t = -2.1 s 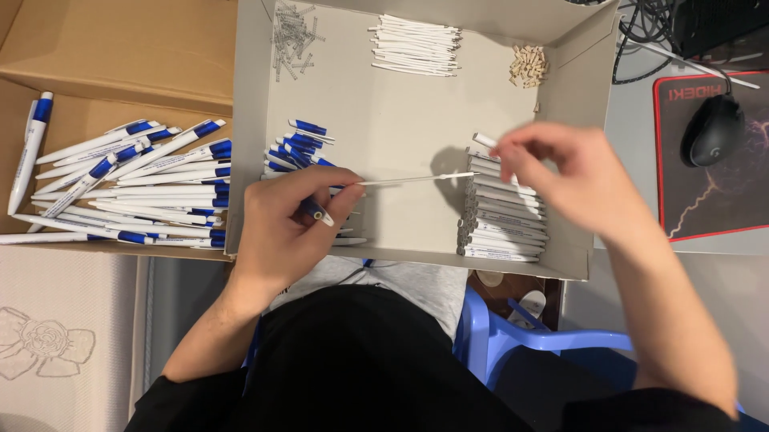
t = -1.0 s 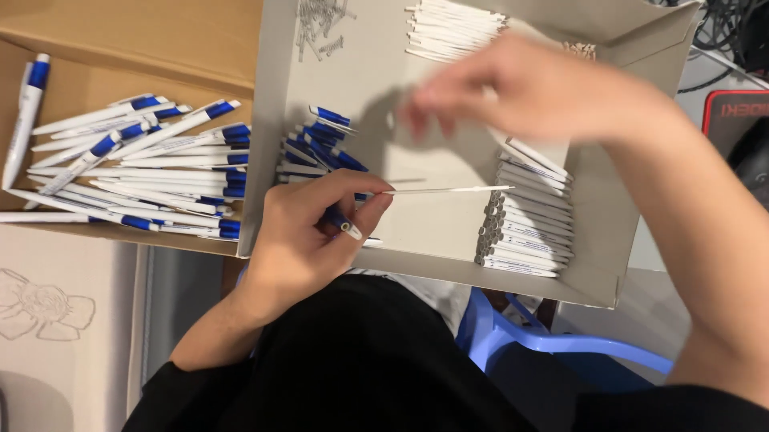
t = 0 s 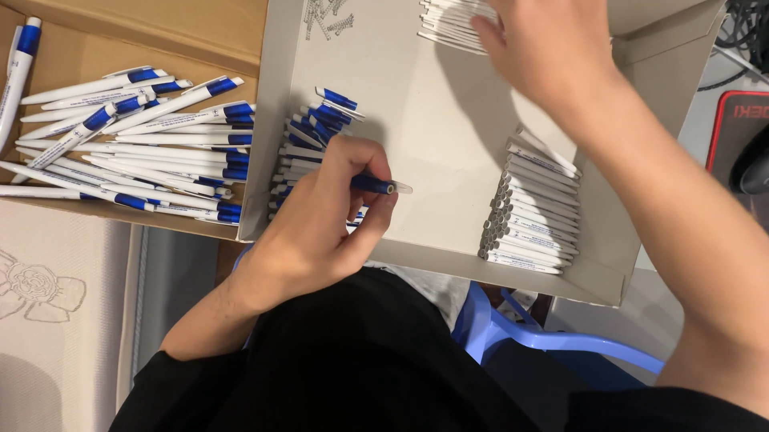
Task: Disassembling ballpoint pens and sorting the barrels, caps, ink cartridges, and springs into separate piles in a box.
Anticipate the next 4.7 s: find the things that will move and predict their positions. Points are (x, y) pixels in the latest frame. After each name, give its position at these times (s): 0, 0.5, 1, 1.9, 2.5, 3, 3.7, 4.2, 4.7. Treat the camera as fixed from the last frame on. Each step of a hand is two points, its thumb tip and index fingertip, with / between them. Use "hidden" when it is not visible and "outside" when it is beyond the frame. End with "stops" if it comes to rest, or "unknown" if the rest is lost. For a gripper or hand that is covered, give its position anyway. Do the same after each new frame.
blue pen cap with white clip: (375, 185) (430, 204) (431, 206) (426, 205) (343, 181) hidden hidden hidden hidden
white ballpoint pen barrel: (172, 106) (172, 106) (172, 106) (172, 106) (172, 106) (172, 106) (172, 106) (194, 94) (298, 131)
left hand: (390, 205)/(376, 180) (424, 216)/(444, 198) (429, 216)/(441, 193) (422, 210)/(428, 198) (329, 174)/(329, 182) (271, 173)/(268, 229) (134, 68)/(121, 46) (214, 99)/(204, 82) unknown
right hand: (487, 26)/(493, 37) (473, 207)/(443, 179) (441, 227)/(424, 221) (443, 223)/(424, 225) (560, 131)/(555, 131) (653, 67)/(643, 63) (555, 215)/(557, 214) (511, 214)/(502, 215) (520, 214)/(512, 210)

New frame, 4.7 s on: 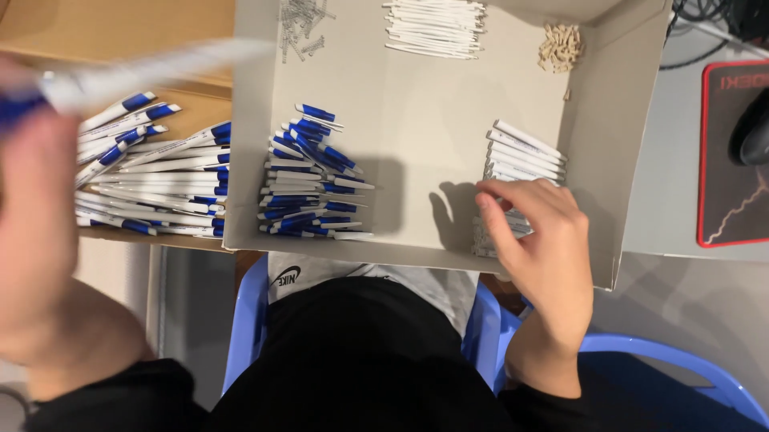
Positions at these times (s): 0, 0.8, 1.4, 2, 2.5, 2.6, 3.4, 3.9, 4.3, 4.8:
white ballpoint pen barrel: (271, 142) (470, 191) (453, 201) (462, 208) (461, 209) (460, 211) (459, 217) (458, 205) (456, 200) (459, 198)
right hand: (485, 198)/(480, 197) (502, 200)/(498, 193) (514, 192)/(517, 247) (511, 198)/(517, 255) (501, 211)/(495, 235) (503, 213)/(493, 236) (504, 217)/(500, 233) (507, 196)/(511, 243) (502, 201)/(497, 216) (498, 203)/(495, 210)

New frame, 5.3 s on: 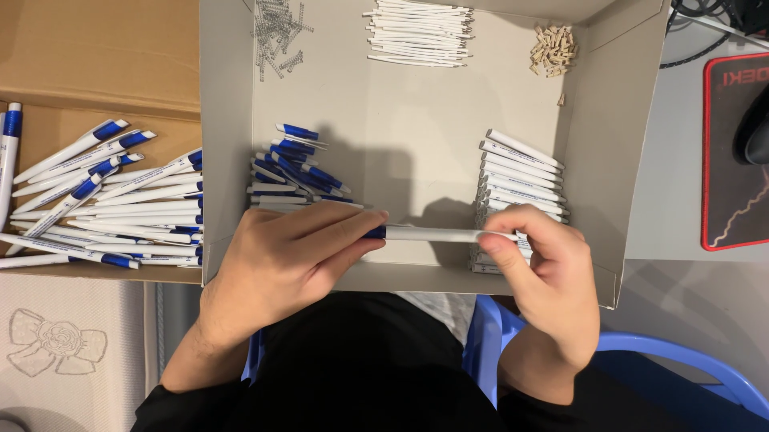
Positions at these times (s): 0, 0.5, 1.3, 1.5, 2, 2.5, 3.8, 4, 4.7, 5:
white ballpoint pen barrel: (447, 235) (444, 239) (449, 233) (450, 235) (450, 232) (452, 233) (456, 230) (470, 228) (466, 233) (456, 240)
blue pen cap with white clip: hidden hidden hidden hidden hidden hidden (374, 227) (371, 224) (322, 235) (321, 261)
left hand: (378, 238)/(376, 222) (378, 239)/(378, 221) (375, 237)/(377, 218) (375, 238)/(377, 219) (376, 238)/(377, 219) (375, 238)/(377, 219) (372, 234)/(376, 210) (371, 230)/(374, 208) (327, 246)/(331, 228) (377, 250)/(330, 253)
right hand: (488, 233)/(490, 241) (495, 229)/(496, 263) (484, 236)/(485, 239) (488, 236)/(484, 238) (481, 238)/(482, 229) (478, 239)/(481, 233) (484, 236)/(477, 227) (488, 236)/(485, 224) (483, 238)/(479, 229) (471, 244)/(468, 239)

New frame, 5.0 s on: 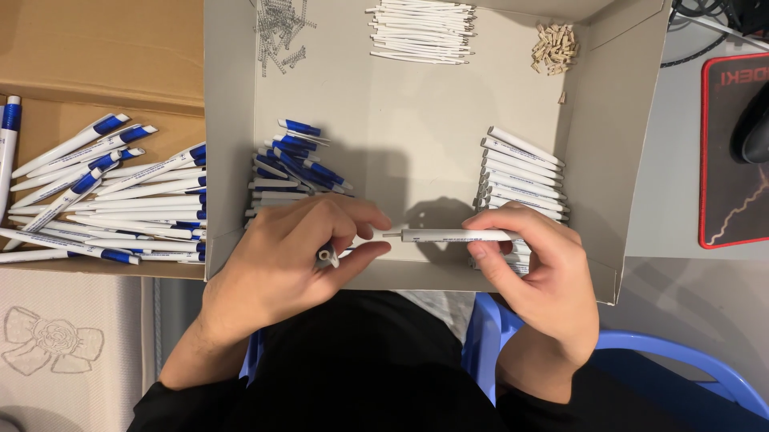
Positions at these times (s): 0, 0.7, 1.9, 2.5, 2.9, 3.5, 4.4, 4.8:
white ballpoint pen barrel: (459, 235) (488, 241) (521, 224) hidden hidden hidden hidden hidden
blue pen cap with white clip: (326, 254) (280, 266) (217, 233) (230, 245) (244, 261) (254, 252) (182, 246) (185, 245)
white ink cartridge: (392, 233) (397, 239) (375, 206) (383, 224) (390, 244) (391, 245) (351, 200) (343, 196)
small metal spring: hidden hidden (419, 204) (426, 224) (444, 247) (433, 245) (373, 110) hidden
left hand: (381, 243)/(335, 246) (342, 236)/(291, 264) (298, 214)/(235, 244) (308, 226)/(243, 253) (319, 241)/(251, 268) (318, 238)/(260, 266) (275, 218)/(205, 259) (272, 220)/(205, 259)
right hand: (474, 239)/(471, 233) (505, 249)/(505, 236) (553, 227)/(549, 223) (522, 236)/(520, 231) (457, 248)/(448, 253) (453, 247)/(457, 249) (375, 113)/(380, 118) (292, 34)/(294, 35)

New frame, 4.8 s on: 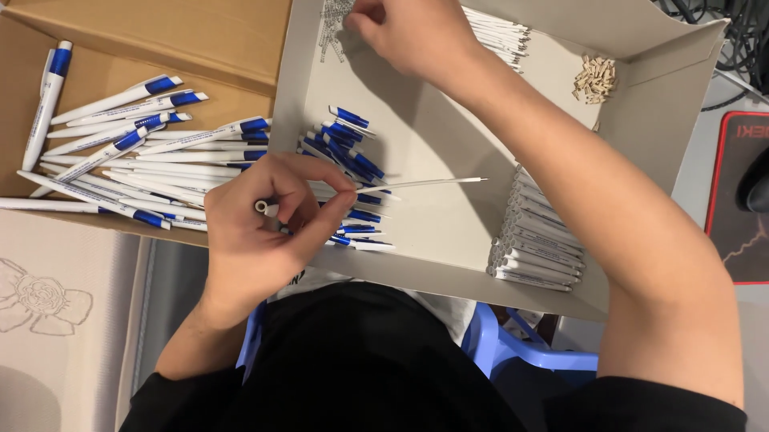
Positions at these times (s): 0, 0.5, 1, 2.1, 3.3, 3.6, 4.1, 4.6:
blue pen cap with white clip: (264, 208) (280, 207) (291, 199) (423, 241) (387, 229) hidden hidden hidden
white ink cartridge: (421, 182) (398, 178) (508, 69) hidden hidden hidden hidden hidden
small beige pen plunger: hidden hidden hidden (456, 244) (442, 245) (464, 246) (566, 105) hidden
left hand: (345, 197)/(283, 224) (350, 187)/(297, 217) (358, 198)/(310, 203) (428, 251)/(431, 229) (381, 242)/(387, 218) (326, 218)/(352, 204) (276, 206)/(295, 242) (273, 205)/(288, 247)
right hand: (358, 22)/(358, 24) (417, 174)/(398, 159) (498, 64)/(505, 76) (468, 250)/(421, 228) (450, 256)/(428, 257) (465, 259)/(455, 254) (577, 113)/(575, 122) (630, 76)/(612, 78)

